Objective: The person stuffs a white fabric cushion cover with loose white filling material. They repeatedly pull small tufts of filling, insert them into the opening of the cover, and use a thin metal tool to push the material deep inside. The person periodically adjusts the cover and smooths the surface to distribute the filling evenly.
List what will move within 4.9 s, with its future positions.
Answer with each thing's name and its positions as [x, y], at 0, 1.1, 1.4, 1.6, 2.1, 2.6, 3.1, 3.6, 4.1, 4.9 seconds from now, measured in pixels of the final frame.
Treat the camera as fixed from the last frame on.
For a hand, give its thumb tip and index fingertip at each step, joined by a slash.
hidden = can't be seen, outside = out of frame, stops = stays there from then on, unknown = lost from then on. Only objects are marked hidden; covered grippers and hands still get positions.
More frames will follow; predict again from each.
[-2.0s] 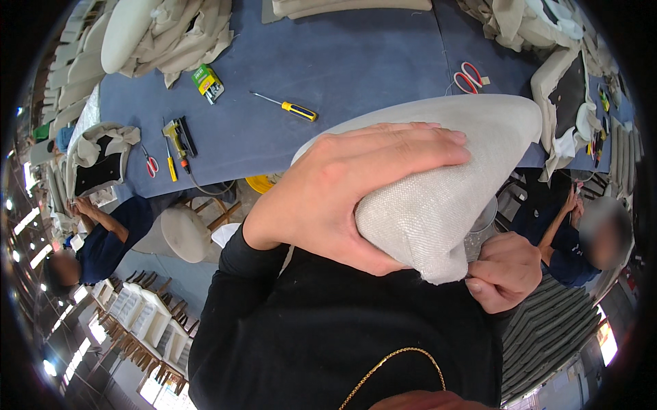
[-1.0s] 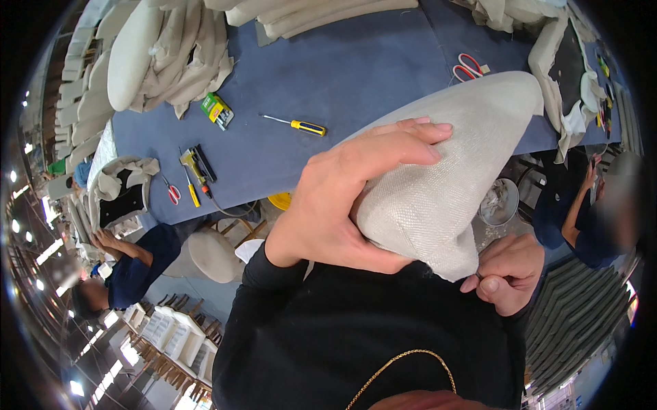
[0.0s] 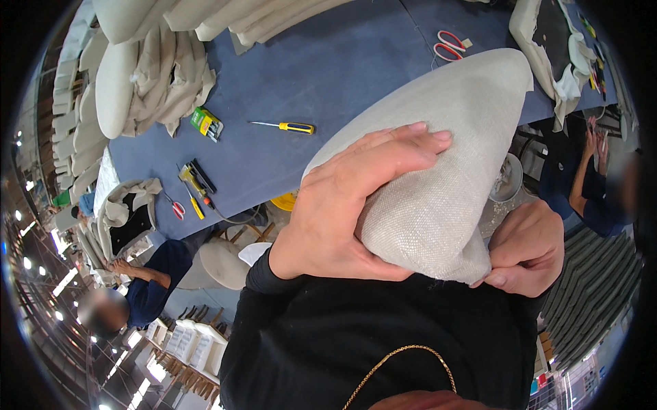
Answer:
off-white fabric-covered cushion: [441, 164] [432, 168] [432, 168] [432, 168] [432, 168] [414, 87] [402, 78] [400, 76] [395, 63] [393, 62]
thin metal stuffing rod: hidden hidden [559, 69] [547, 58] [464, 10] outside [510, 124] [453, 71] [405, 121] [419, 146]
tuft of white filling: hidden [570, 162] [519, 76] [494, 59] [383, 6] [402, 73] [413, 132] [393, 100] [351, 83] hidden
left hand: [430, 255]/[427, 151] [434, 225]/[462, 159] [467, 91]/[473, 62] [453, 74]/[458, 48] [379, 30]/[358, 15] [406, 157]/[419, 99] [338, 31]/[325, 53] [368, 60]/[357, 44] [332, 47]/[324, 38] [327, 54]/[331, 41]
right hand: [486, 280]/[478, 273] [612, 112]/[598, 136] [564, 61]/[558, 93] [549, 48]/[533, 80] [394, 15]/outside unknown

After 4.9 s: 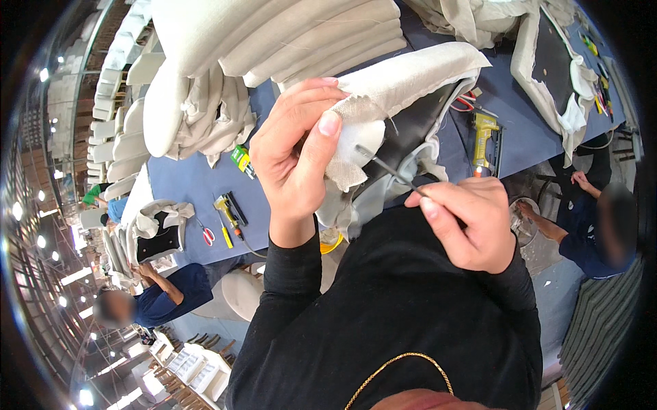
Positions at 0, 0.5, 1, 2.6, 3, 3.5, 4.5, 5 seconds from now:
off-white fabric-covered cushion: [392, 118] [396, 112] [416, 142] [435, 179] [440, 185] [444, 175] [459, 178] [458, 173]
thin metal stuffing rod: [406, 181] [397, 163] [459, 207] [476, 247] [521, 185] [548, 132] [528, 157] [538, 159]
left hand: [334, 117]/[338, 107] [339, 129]/[346, 115] [391, 201]/[374, 104] [399, 246]/[403, 151] [411, 249]/[416, 158] [403, 249]/[415, 181] [425, 238]/[465, 180] [417, 249]/[436, 213]
right hand: [427, 203]/[419, 200] [416, 186]/[409, 187] [459, 216]/[448, 215] [472, 255]/[465, 243] [471, 264]/[467, 249] [537, 165]/[528, 169] [529, 186]/[508, 157] [452, 241]/[497, 167]

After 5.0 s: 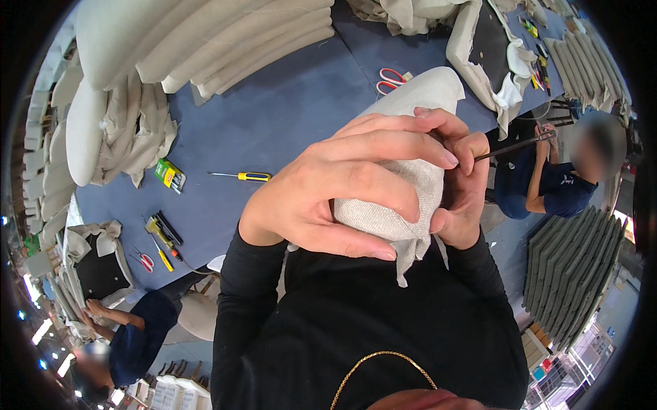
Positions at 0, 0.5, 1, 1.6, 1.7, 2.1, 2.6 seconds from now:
off-white fabric-covered cushion: [406, 164] [416, 167] [429, 162] [438, 173] [419, 174] [377, 141] [379, 152]
thin metal stuffing rod: [503, 151] [504, 159] [510, 160] [498, 149] [485, 149] [458, 116] [457, 110]
left hand: [384, 256]/[405, 219] [392, 251]/[440, 182] [403, 250]/[436, 209] [407, 260]/[461, 165] [388, 261]/[442, 164] [389, 219]/[348, 111] [385, 221]/[341, 132]
right hand: [420, 242]/[455, 159] [426, 241]/[462, 165] [440, 241]/[472, 166] [451, 247]/[477, 160] [427, 241]/[466, 157] [367, 206]/[415, 129] [382, 214]/[420, 131]

